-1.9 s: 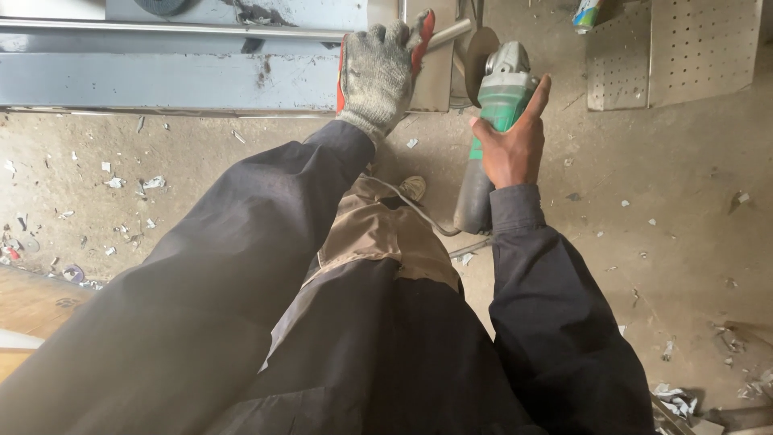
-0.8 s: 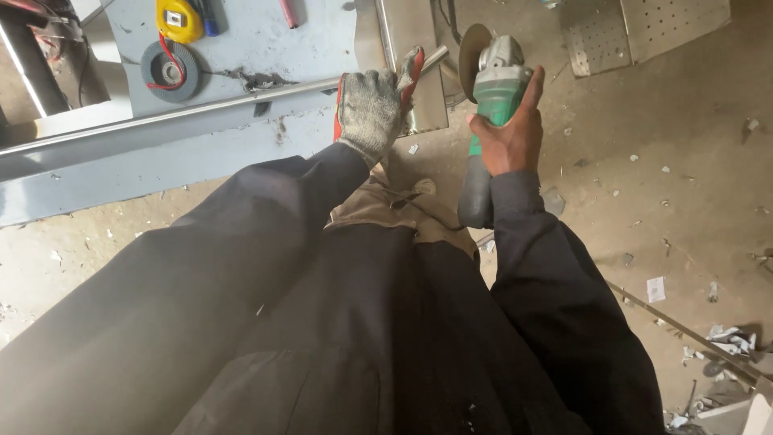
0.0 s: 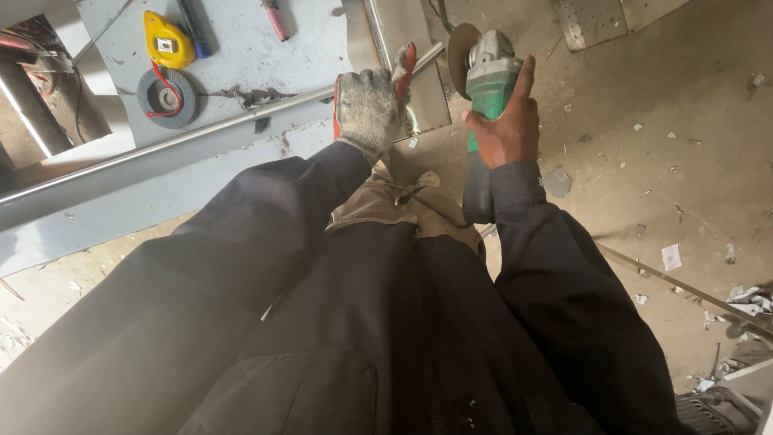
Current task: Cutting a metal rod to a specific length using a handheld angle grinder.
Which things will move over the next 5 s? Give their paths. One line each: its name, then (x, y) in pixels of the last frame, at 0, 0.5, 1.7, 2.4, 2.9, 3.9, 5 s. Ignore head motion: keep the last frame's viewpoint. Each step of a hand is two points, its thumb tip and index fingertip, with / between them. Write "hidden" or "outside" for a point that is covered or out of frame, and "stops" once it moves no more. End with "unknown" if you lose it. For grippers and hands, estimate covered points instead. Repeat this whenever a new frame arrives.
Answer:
green angle grinder: (489, 112) (485, 124) (495, 134) (496, 134) (505, 150) (506, 145) (543, 190)
short steel tube: (412, 73) (405, 68) (405, 67) (406, 70) (405, 58) (411, 76) (402, 83)
left hand: (400, 92)/(414, 47) (393, 75)/(401, 65) (400, 72)/(390, 68) (391, 75)/(396, 75) (402, 62)/(396, 32) (402, 78)/(412, 69) (410, 98)/(404, 71)
right hand: (466, 112)/(534, 61) (463, 119)/(530, 74) (488, 128)/(498, 77) (488, 127)/(502, 77) (495, 140)/(503, 97) (494, 134)/(503, 83) (533, 167)/(534, 121)

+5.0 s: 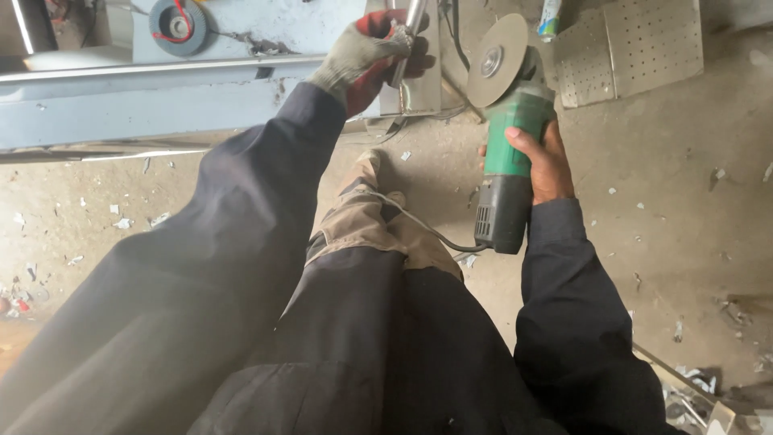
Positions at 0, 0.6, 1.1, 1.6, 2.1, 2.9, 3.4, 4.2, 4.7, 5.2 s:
green angle grinder: (513, 137) (413, 9) outside outside outside outside outside stops
short steel tube: (408, 36) (321, 62) (234, 62) outside outside outside outside outside outside outside
left hand: (412, 52)/(412, 26) (335, 116)/(329, 94) (246, 80)/outside outside outside outside outside outside outside outside
right hand: (509, 131)/(518, 99) outside outside outside outside (221, 33)/(276, 7) outside outside outside outside

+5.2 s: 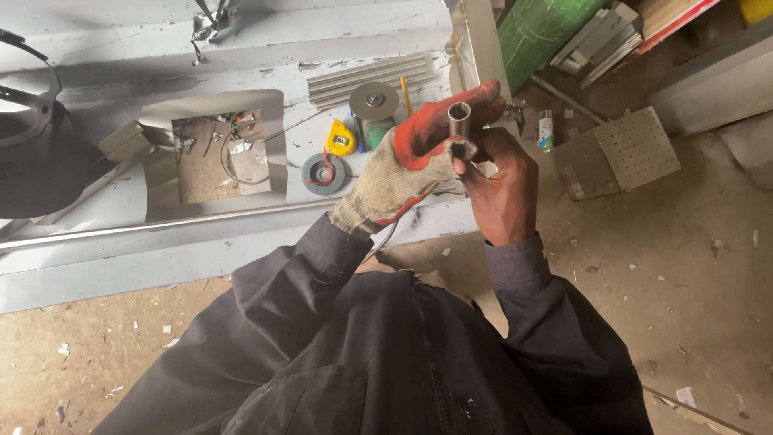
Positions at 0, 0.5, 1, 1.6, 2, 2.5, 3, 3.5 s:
short steel tube: (460, 135) (453, 133) (441, 137) (441, 131) (431, 129) (415, 121) (400, 143) hidden
left hand: (446, 156)/(465, 106) (436, 155)/(455, 104) (407, 147)/(428, 96) (392, 149)/(418, 97) (385, 148)/(413, 95) (400, 91)/(436, 86) (397, 133)/(418, 128) (370, 87)/(372, 73)
right hand: (447, 153)/(461, 141) (445, 152)/(469, 147) (440, 142)/(441, 121) (429, 143)/(449, 125) (433, 136)/(442, 126) (467, 132)/(455, 122) (484, 157)/(474, 147) (528, 223)/(528, 218)

